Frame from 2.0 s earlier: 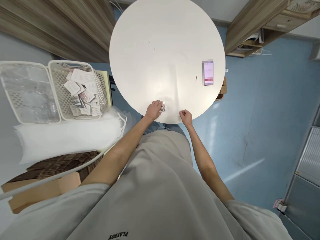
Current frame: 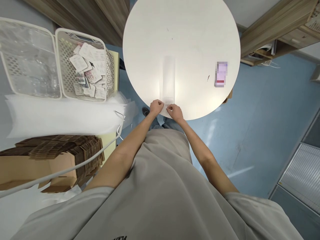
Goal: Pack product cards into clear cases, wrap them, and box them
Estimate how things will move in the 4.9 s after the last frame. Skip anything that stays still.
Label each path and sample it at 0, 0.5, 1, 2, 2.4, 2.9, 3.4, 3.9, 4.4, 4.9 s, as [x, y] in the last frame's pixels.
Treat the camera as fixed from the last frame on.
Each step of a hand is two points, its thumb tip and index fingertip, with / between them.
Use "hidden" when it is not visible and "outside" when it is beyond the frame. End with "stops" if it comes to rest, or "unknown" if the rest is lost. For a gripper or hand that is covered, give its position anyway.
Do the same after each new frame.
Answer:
white foam wrapping sheet: [169, 84] [167, 85] [166, 85] [167, 83] [166, 81] [166, 81] [165, 77] [165, 77] [167, 80] [167, 86]
left hand: [162, 103]/[163, 104] [161, 104]/[161, 105] [162, 103]/[164, 99] [163, 109]/[167, 99] [166, 101]/[164, 98] [162, 93]/[161, 95] [165, 90]/[169, 87] [164, 98]/[169, 88] [163, 100]/[169, 92] [165, 100]/[164, 96]
right hand: [168, 108]/[167, 109] [171, 103]/[173, 104] [170, 103]/[172, 104] [175, 104]/[170, 100] [172, 100]/[170, 98] [171, 94]/[172, 96] [165, 90]/[166, 79] [165, 93]/[166, 77] [168, 101]/[166, 90] [169, 99]/[169, 96]

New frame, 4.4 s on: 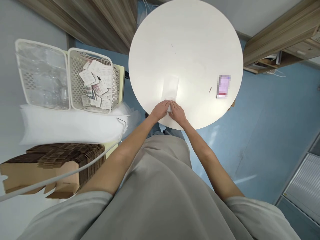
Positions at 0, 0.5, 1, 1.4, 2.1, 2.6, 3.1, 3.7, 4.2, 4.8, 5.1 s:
white foam wrapping sheet: [170, 92] [170, 97] [171, 95] [171, 94] [169, 109] [169, 104] [167, 105] [160, 105] [143, 99] stops
left hand: [166, 111]/[172, 103] [168, 110]/[167, 106] [168, 102]/[166, 95] [168, 103]/[172, 96] [166, 120]/[169, 110] [166, 106]/[164, 108] [163, 110]/[160, 108] [156, 110]/[156, 107] [139, 105]/[140, 100] [129, 128]/[124, 123] [118, 142]/[112, 139]
right hand: [170, 112]/[169, 101] [171, 110]/[171, 107] [171, 99]/[173, 93] [171, 102]/[171, 97] [168, 120]/[169, 110] [173, 104]/[173, 101] [173, 107]/[173, 105] [162, 109]/[165, 109] [147, 103]/[149, 103] [149, 113]/[154, 114] [138, 126]/[144, 126]

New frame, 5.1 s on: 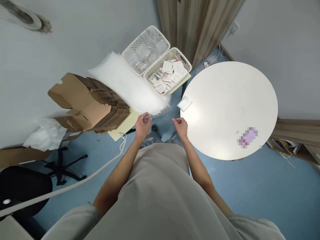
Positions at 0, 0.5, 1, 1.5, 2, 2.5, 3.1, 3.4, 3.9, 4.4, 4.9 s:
brown cardboard mailer box: [79, 102] [79, 102] [78, 103] [81, 105] [42, 109] [99, 87] [215, 117] [209, 122] [206, 122] [206, 121] [205, 124]
left hand: [151, 118]/[148, 113] [109, 118]/[106, 112] [97, 115]/[105, 116] [100, 117]/[106, 119] [43, 123]/[54, 113] [107, 120]/[121, 115] [198, 128]/[207, 130] [196, 133]/[203, 134] [187, 127]/[194, 120] [190, 127]/[195, 118] [190, 125]/[196, 117]
right hand: [173, 118]/[175, 121] [134, 121]/[141, 119] [106, 121]/[109, 117] [113, 120]/[114, 117] [102, 121]/[105, 114] [125, 113]/[146, 105] [223, 138]/[222, 136] [218, 138]/[215, 138] [214, 126]/[225, 123] [203, 127]/[220, 118] [197, 139]/[212, 124]

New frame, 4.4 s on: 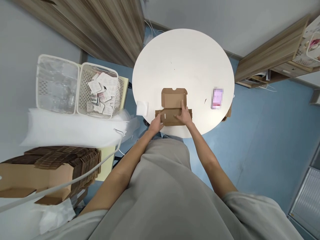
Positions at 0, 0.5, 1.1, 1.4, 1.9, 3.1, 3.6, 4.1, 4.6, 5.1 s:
left hand: [163, 124]/[163, 113] [162, 123]/[163, 112] [161, 120]/[165, 114] [157, 118]/[155, 114] [158, 121]/[159, 117] [165, 118]/[163, 119] [165, 119]/[163, 119] [164, 119]/[164, 119] [165, 117]/[164, 117] [157, 110]/[152, 107]
right hand: [175, 117]/[182, 99] [176, 130]/[180, 109] [177, 124]/[179, 108] [177, 124]/[179, 108] [177, 125]/[179, 108] [177, 125]/[180, 109] [191, 121]/[190, 122] [182, 119]/[183, 120] [184, 119]/[184, 119] [185, 119]/[186, 124]

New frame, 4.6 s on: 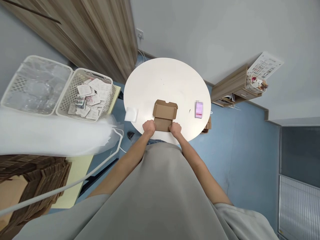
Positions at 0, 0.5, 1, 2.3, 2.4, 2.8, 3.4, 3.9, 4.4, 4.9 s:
white foam wrapping sheet: [131, 115] [131, 115] [132, 114] [168, 123] [168, 123] [171, 122] [183, 120] [183, 120] hidden hidden
brown cardboard mailer box: [164, 117] [164, 117] [164, 117] [164, 117] [164, 117] [164, 117] [164, 119] [169, 115] [168, 120] [168, 123]
left hand: [153, 125]/[152, 125] [147, 117]/[142, 115] [136, 119]/[127, 114] [159, 124]/[159, 121] [159, 124]/[159, 123] [159, 124]/[158, 122] [158, 111]/[154, 105] [162, 107]/[162, 104] [157, 125]/[161, 121] [158, 125]/[161, 124]
right hand: [172, 126]/[172, 127] [173, 126]/[174, 131] [174, 128]/[173, 134] [166, 127]/[167, 130] [166, 127]/[167, 129] [166, 126]/[168, 127] [174, 113]/[178, 109] [179, 110]/[180, 107] [177, 130]/[175, 129] [175, 133]/[175, 132]

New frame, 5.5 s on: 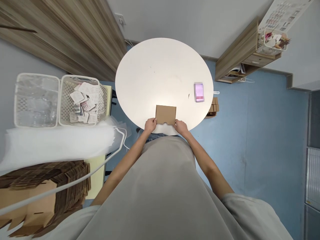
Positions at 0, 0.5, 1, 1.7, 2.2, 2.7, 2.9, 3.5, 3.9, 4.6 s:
brown cardboard mailer box: [166, 115] [166, 116] [165, 114] [167, 117] [167, 117] [167, 117] [167, 117] [167, 123] [174, 133] [197, 146]
left hand: [156, 119]/[159, 123] [155, 121]/[157, 120] [156, 121]/[157, 117] [158, 118]/[157, 114] [160, 118]/[157, 114] [161, 119]/[157, 115] [161, 119]/[156, 116] [162, 128]/[158, 126] [167, 136]/[165, 136] [190, 144]/[188, 141]
right hand: [174, 125]/[175, 123] [174, 123]/[173, 124] [175, 122]/[174, 117] [177, 115]/[176, 112] [176, 115]/[175, 112] [174, 118]/[175, 113] [175, 117]/[174, 112] [174, 126]/[175, 122] [182, 138]/[183, 135] [206, 153]/[206, 153]

